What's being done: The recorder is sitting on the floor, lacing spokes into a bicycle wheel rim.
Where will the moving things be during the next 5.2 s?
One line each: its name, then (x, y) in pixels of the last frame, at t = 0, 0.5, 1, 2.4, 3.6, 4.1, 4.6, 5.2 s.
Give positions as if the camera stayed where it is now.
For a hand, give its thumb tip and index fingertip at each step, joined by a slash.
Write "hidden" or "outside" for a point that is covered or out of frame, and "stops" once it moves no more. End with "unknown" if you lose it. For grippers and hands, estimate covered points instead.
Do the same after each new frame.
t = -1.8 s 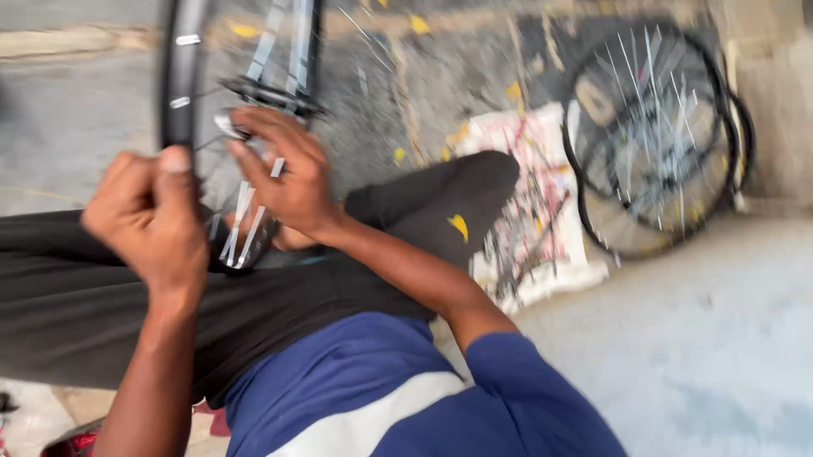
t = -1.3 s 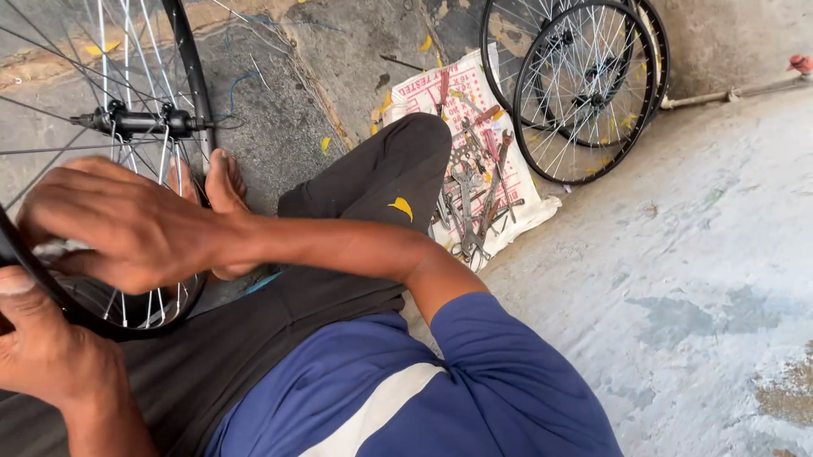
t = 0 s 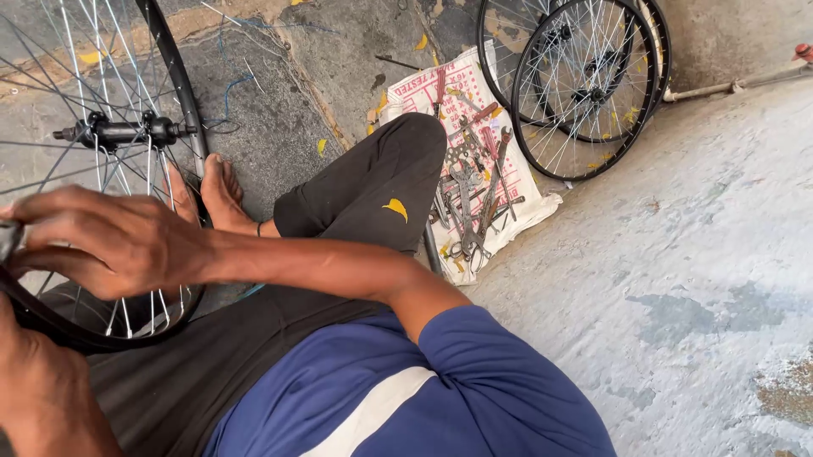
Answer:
black spoked bicycle wheel: (114, 132) (122, 150) hidden (108, 131) (78, 157) (3, 141) (8, 146) (18, 148)
round metal spoke wrench: (9, 239) (33, 246) (78, 193) (22, 272) (113, 237) hidden hidden hidden
left hand: outside/(24, 267) (14, 292)/(41, 281) unknown
right hand: (35, 265)/(29, 244) (32, 263)/(22, 231) (79, 222)/(84, 185) (49, 287)/(10, 250) (100, 242)/(99, 221) (65, 215)/outside (52, 233)/(48, 198) (79, 215)/(45, 178)

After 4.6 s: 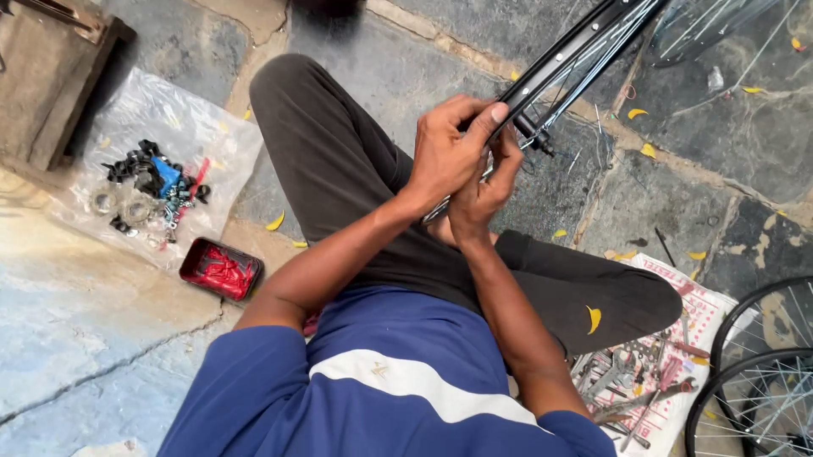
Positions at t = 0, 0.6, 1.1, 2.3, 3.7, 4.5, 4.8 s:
black spoked bicycle wheel: (540, 108) (537, 111) (543, 103) (544, 108) (547, 140) (554, 150) (544, 149)
round metal spoke wrench: hidden hidden hidden hidden (479, 175) (507, 169) (464, 157)
left hand: (500, 116)/(495, 117) (488, 130)/(465, 141) (500, 134)/(487, 138) (499, 132)/(477, 136) (480, 157)/(470, 158) (470, 152)/(447, 177) (457, 150)/(440, 159)
right hand: (480, 149)/(497, 134) (499, 155)/(508, 126) (491, 155)/(501, 125) (504, 140)/(508, 114) (463, 177)/(485, 146) (488, 183)/(510, 171) (452, 177)/(469, 134)

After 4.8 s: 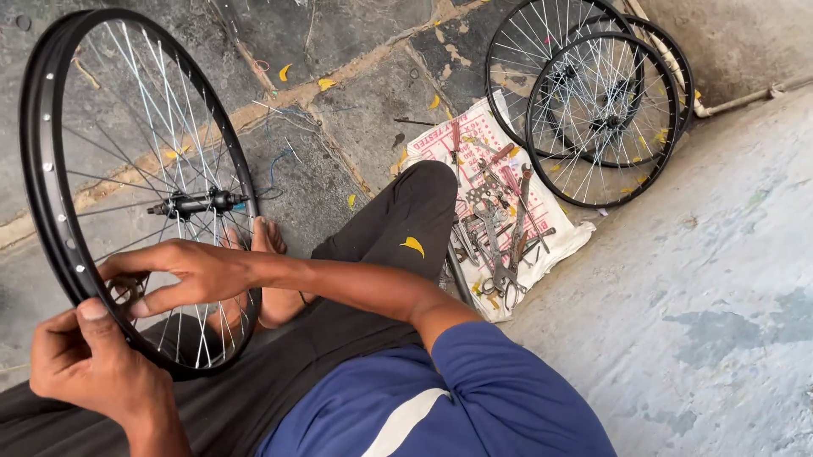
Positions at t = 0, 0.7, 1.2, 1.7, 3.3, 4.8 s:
black spoked bicycle wheel: (171, 203) (173, 199) (168, 199) (157, 207) (152, 200) (142, 195)
round metal spoke wrench: (123, 291) (109, 297) (100, 290) (99, 290) (102, 248) (91, 287)
left hand: (91, 307)/(106, 319) (77, 312)/(80, 319) (69, 318)/(82, 316) (43, 309)/(72, 310) (50, 325)/(75, 325) (15, 280)/(53, 306)
right hand: (139, 313)/(95, 275) (119, 306)/(107, 284) (113, 307)/(77, 268) (112, 304)/(110, 287) (108, 272)/(105, 238) (114, 303)/(101, 277)

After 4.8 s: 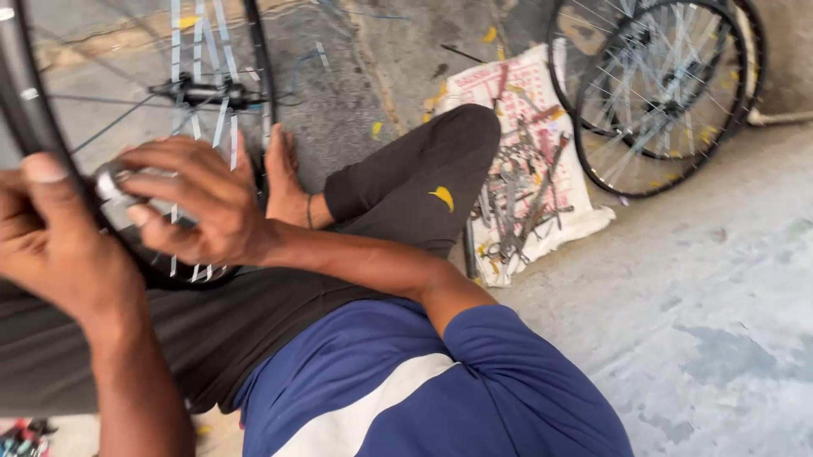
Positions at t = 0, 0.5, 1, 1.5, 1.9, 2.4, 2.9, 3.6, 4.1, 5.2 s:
black spoked bicycle wheel: (184, 94) (159, 83) (150, 100) (128, 117) (128, 114) (132, 115) (125, 107) (127, 111) (133, 119) (123, 111)
round metal spoke wrench: (117, 184) (111, 181) hidden hidden hidden hidden (153, 179) hidden hidden hidden
left hand: (34, 157)/(72, 195) (79, 198)/(78, 203) (98, 183)/(105, 176) outside/(62, 190) (102, 168)/(116, 197) (114, 184)/(120, 190) (117, 185)/(114, 183) (99, 177)/(101, 190) (42, 148)/(72, 159) (96, 167)/(104, 166)
right hand: (137, 207)/(129, 176) (125, 183)/(76, 136) (144, 207)/(135, 177) (147, 196)/(135, 189) (167, 142)/(146, 126) (161, 191)/(104, 158) (135, 185)/(146, 183) (156, 183)/(84, 140) (166, 178)/(170, 155) (140, 193)/(140, 163)

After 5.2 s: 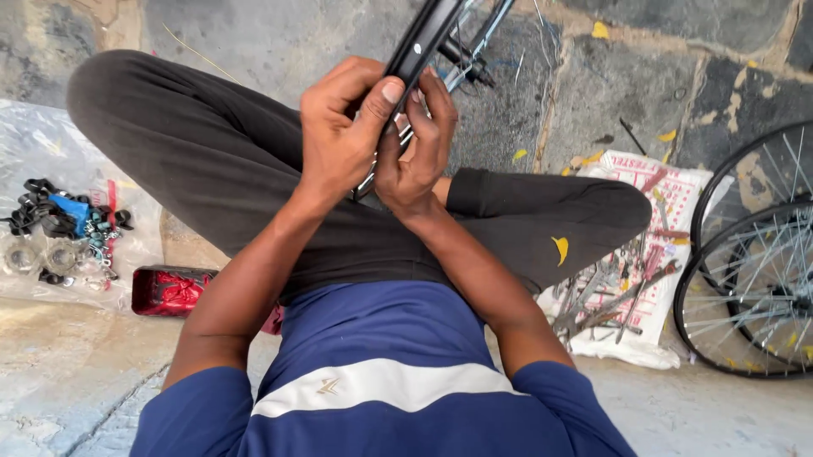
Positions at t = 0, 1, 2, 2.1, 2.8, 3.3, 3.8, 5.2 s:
black spoked bicycle wheel: (438, 51) (435, 53) (435, 44) (429, 51) (419, 62) (429, 59) (420, 60) (404, 69)
left hand: (396, 84)/(391, 83) (397, 96)/(383, 96) (391, 91)/(377, 94) (388, 91)/(383, 87) (360, 88)/(363, 95) (406, 47)/(380, 78) (378, 90)/(365, 94) (375, 77)/(371, 82)
right hand: (390, 118)/(410, 95) (388, 121)/(381, 74) (405, 104)/(404, 94) (391, 106)/(392, 101) (390, 111)/(396, 78) (411, 107)/(412, 91) (406, 117)/(372, 61) (380, 101)/(392, 67)

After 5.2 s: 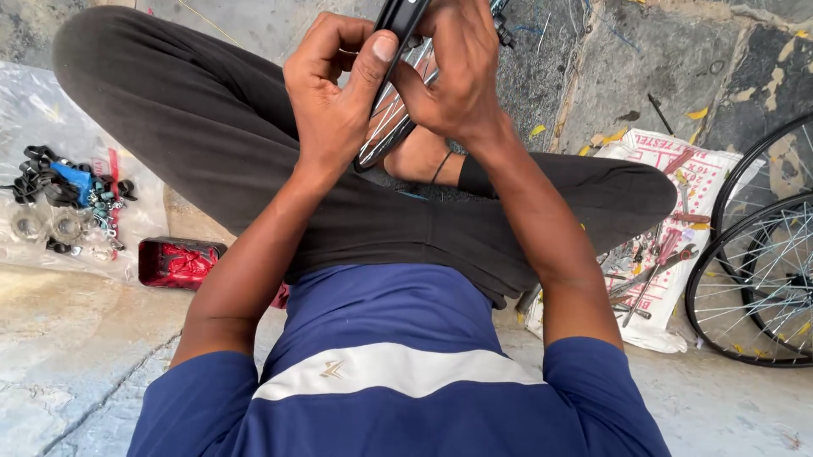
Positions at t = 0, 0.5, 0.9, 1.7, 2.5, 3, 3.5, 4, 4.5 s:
black spoked bicycle wheel: (419, 32) (419, 24) (433, 27) (435, 24) (447, 25) (449, 22) (444, 15) (455, 18) (443, 28)
round metal spoke wrench: hidden (424, 47) hidden hidden (440, 54) (424, 57) (442, 49) (459, 42) hidden
left hand: (386, 40)/(381, 46) outside/(386, 13) (387, 35)/(373, 35) (405, 42)/(410, 31) (421, 39)/(394, 72) (398, 59)/(385, 54) (397, 39)/(393, 47) (422, 77)/(387, 67) (438, 88)/(411, 26)
right hand: (390, 68)/(405, 29) (410, 70)/(421, 51) (415, 64)/outside (417, 68)/(423, 59) (459, 58)/(464, 21) (440, 66)/(428, 29) (398, 89)/(419, 65) (464, 39)/outside (411, 46)/(451, 36)

